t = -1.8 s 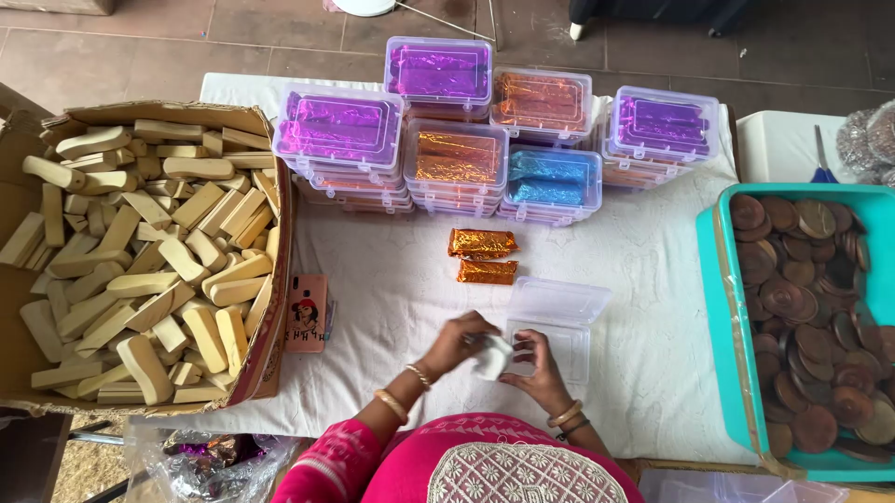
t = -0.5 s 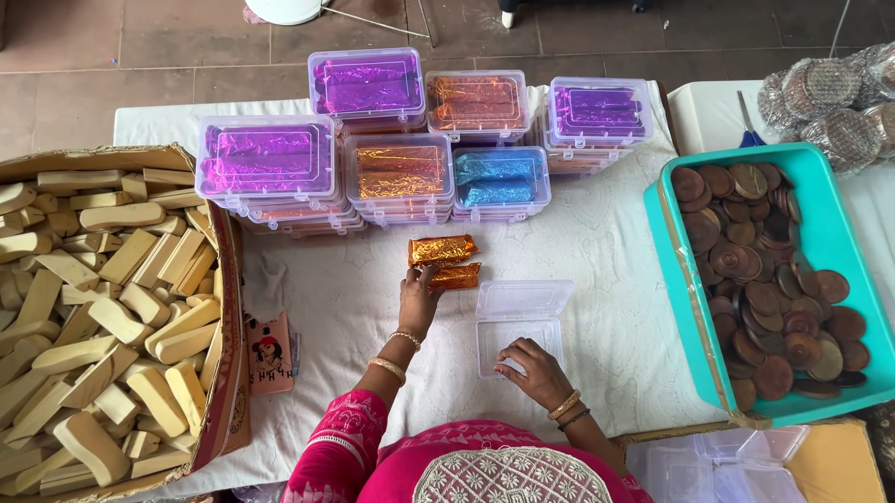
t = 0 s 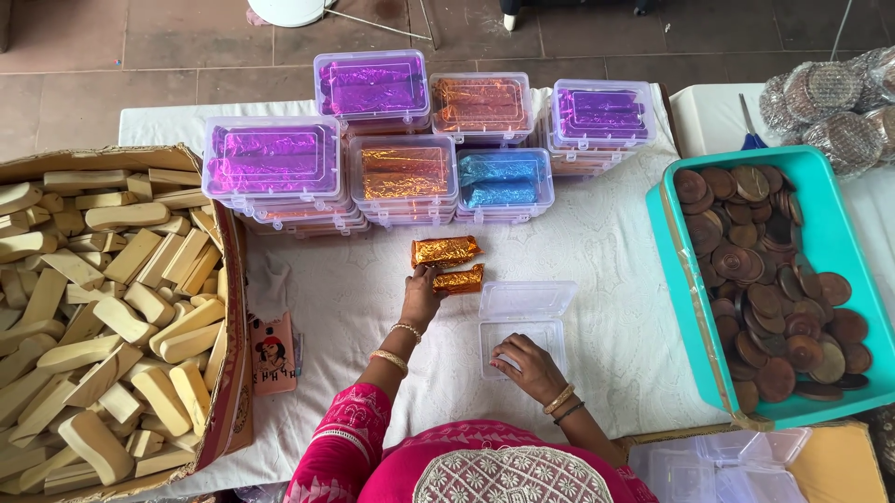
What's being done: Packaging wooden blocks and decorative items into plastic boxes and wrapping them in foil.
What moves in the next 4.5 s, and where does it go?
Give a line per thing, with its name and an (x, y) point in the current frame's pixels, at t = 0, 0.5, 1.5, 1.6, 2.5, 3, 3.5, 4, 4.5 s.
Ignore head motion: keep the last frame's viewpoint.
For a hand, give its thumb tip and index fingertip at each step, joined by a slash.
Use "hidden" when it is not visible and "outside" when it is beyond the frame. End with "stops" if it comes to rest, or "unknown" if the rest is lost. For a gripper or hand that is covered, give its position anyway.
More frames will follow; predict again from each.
clear hinged plastic box: (524, 334) (524, 334) (524, 334) (524, 334) (524, 334) (522, 328) (521, 286) stops
orange foil-wrapped block: (457, 281) (433, 304) (529, 347) (528, 350) (527, 354) (517, 310) stops
orange foil-wrapped block: (446, 251) (446, 251) (446, 251) (446, 251) (446, 251) (446, 251) (436, 267) (436, 331) (433, 324)
left hand: (446, 296)/(440, 271) (421, 319)/(413, 300) (515, 359)/(510, 333) (514, 362)/(508, 340) (510, 367)/(508, 342) (435, 277)/(427, 229) (420, 283)/(425, 252) (425, 345)/(420, 320) (430, 349)/(427, 311)
right hand: (492, 366)/(496, 357) (468, 342)/(471, 314) (542, 358)/(545, 336) (541, 359)/(542, 340) (538, 360)/(539, 339) (529, 373)/(527, 365) (523, 327)/(525, 325) (457, 350)/(448, 318) (448, 334)/(445, 322)

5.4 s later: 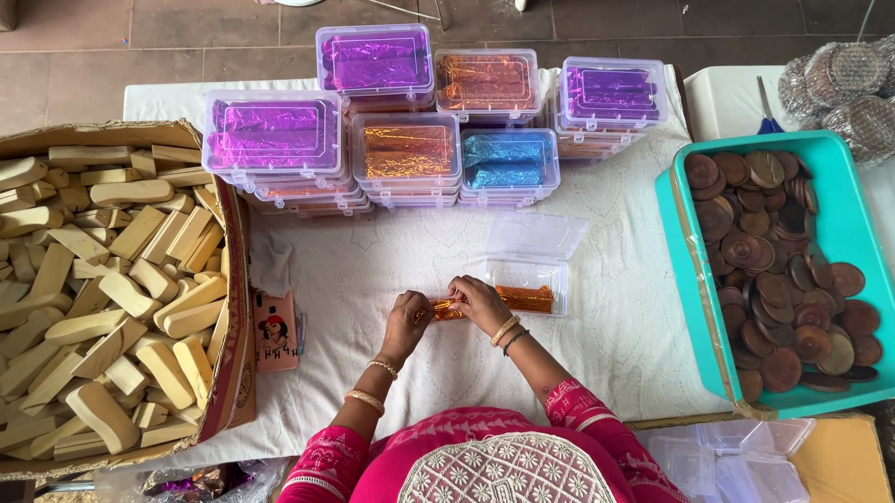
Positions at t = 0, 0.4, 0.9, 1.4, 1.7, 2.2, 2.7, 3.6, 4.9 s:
orange foil-wrapped block: (445, 309) (450, 306) (445, 316) (441, 320) (438, 318) (443, 319) (447, 325) (445, 320) (433, 323)
left hand: (433, 316)/(430, 308) (434, 311)/(436, 298) (433, 331)/(433, 316) (427, 338)/(431, 328) (422, 339)/(428, 326) (429, 338)/(434, 329) (421, 345)/(441, 337) (421, 327)/(418, 309) (418, 366)/(414, 342)
right hand: (450, 305)/(452, 295) (467, 326)/(458, 285) (473, 322)/(468, 308) (465, 316)/(463, 306) (465, 320)/(454, 303) (465, 325)/(460, 304) (467, 313)/(459, 305) (469, 313)/(472, 302) (459, 359)/(461, 357)

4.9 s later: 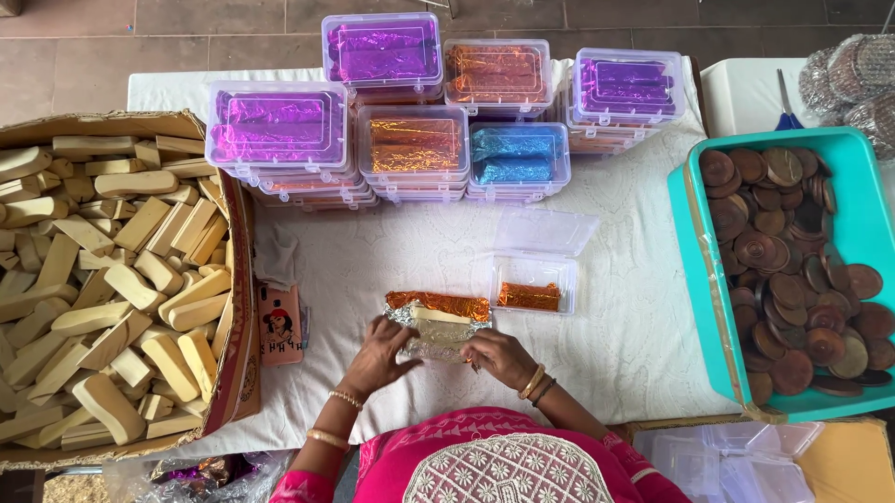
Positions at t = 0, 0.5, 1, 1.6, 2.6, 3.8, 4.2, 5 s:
orange foil-wrapped block: (439, 321) (443, 318) (444, 323) (439, 324) (439, 316) (437, 310) (442, 308) (430, 302)
left hand: (423, 363)/(419, 340) (442, 329)/(444, 301) (437, 325)/(437, 303) (425, 331)/(421, 288) (423, 329)/(445, 309) (443, 344)/(441, 322) (425, 315)/(428, 305) (390, 285)/(388, 278)
right hand: (465, 357)/(466, 355) (455, 305)/(451, 282) (463, 310)/(458, 306) (463, 318)/(453, 309) (467, 324)/(462, 319) (459, 314)/(457, 311) (464, 300)/(455, 293) (453, 293)/(457, 292)

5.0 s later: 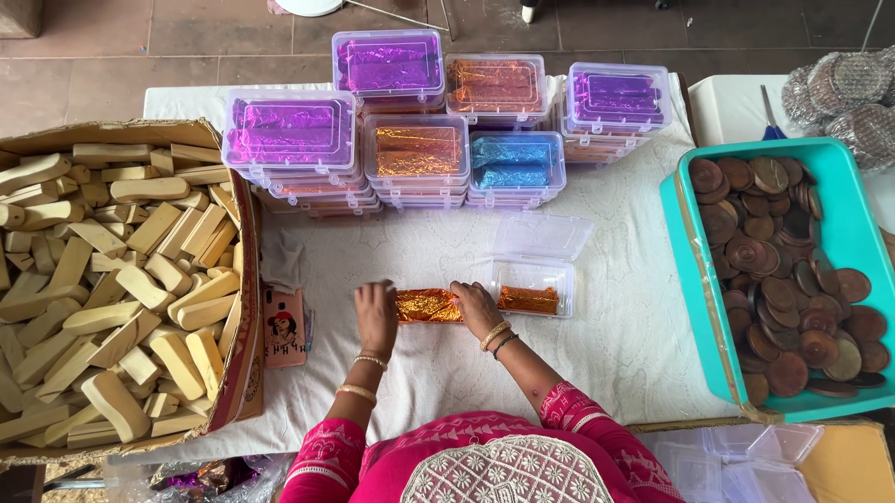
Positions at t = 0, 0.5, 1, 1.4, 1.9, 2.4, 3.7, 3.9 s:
orange foil-wrapped block: (431, 306) (440, 307) (445, 313) (446, 330) (452, 341) (455, 344) (458, 347) (464, 338)
left hand: (392, 289)/(390, 283) (438, 310)/(424, 291) (439, 318)/(422, 307) (438, 338)/(430, 315) (441, 354)/(441, 335) (437, 353)/(440, 339) (444, 361)/(448, 341) (445, 351)/(454, 338)
right hand: (453, 298)/(457, 297) (450, 301)/(457, 296) (453, 301)/(451, 292) (453, 318)/(454, 311) (458, 341)/(461, 328) (470, 362)/(475, 337) (485, 335)/(473, 331) (493, 333)/(480, 325)

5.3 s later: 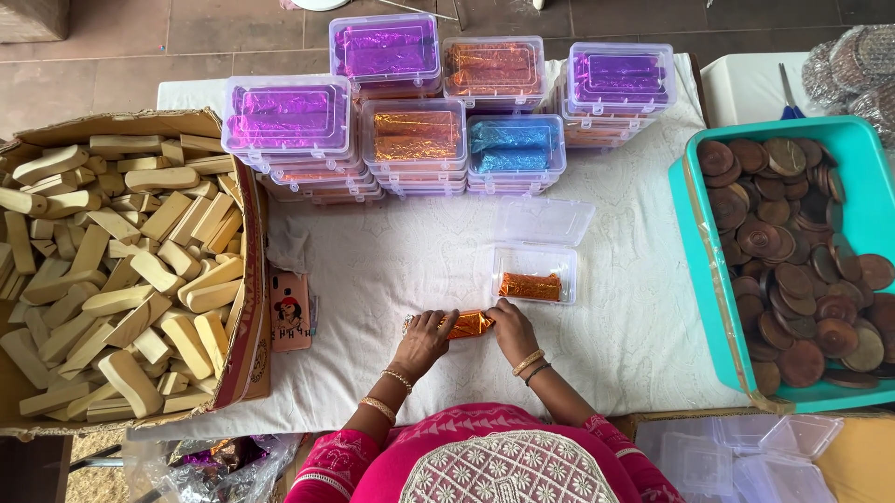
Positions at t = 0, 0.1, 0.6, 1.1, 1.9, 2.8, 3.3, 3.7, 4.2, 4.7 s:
orange foil-wrapped block: (464, 324) (465, 324) (459, 325) (458, 324) (454, 322) (448, 320) (459, 315) (460, 310) (471, 299) (531, 255)
left hand: (444, 338)/(455, 310) (444, 340)/(453, 310) (444, 346)/(451, 311) (444, 346)/(449, 311) (445, 343)/(450, 308) (420, 332)/(428, 308) (423, 321)/(426, 317) (426, 309)/(424, 301) (435, 290)/(442, 291) (510, 249)/(508, 244)
right hand: (499, 322)/(489, 314) (496, 324)/(487, 314) (486, 316)/(479, 311) (484, 313)/(483, 306) (455, 328)/(457, 304) (452, 336)/(461, 306) (463, 332)/(471, 304) (464, 328)/(473, 297) (471, 316)/(484, 283) (552, 261)/(545, 245)

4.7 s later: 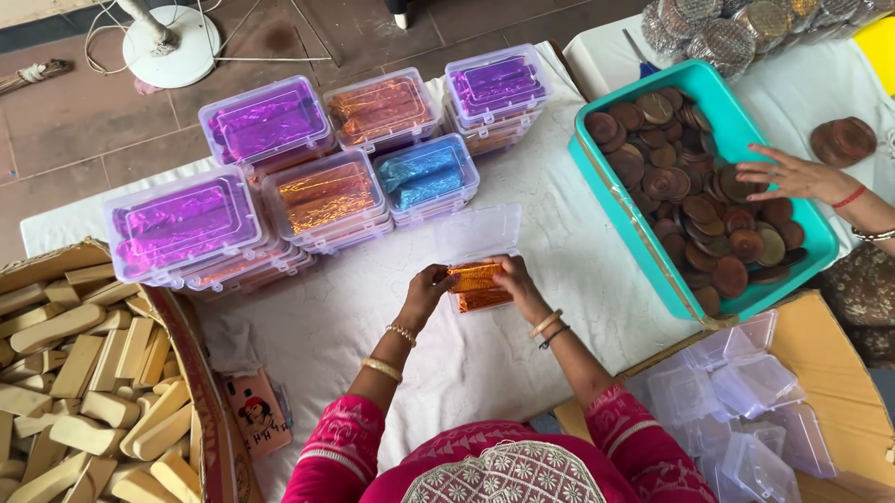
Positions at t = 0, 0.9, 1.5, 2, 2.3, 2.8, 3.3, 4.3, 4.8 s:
left hand: (455, 276)/(451, 271) (467, 277)/(457, 268) (483, 282)/(462, 269) (476, 286)/(463, 272) (476, 286)/(461, 269) (479, 287)/(459, 269) (471, 282)/(455, 263) (465, 282)/(461, 270) (457, 262)/(429, 231)
right hand: (496, 275)/(485, 263) (499, 263)/(500, 253) (496, 260)/(501, 249) (498, 260)/(502, 253) (513, 258)/(509, 246) (510, 262)/(505, 250) (516, 259)/(503, 250) (520, 272)/(509, 255) (521, 281)/(514, 263)

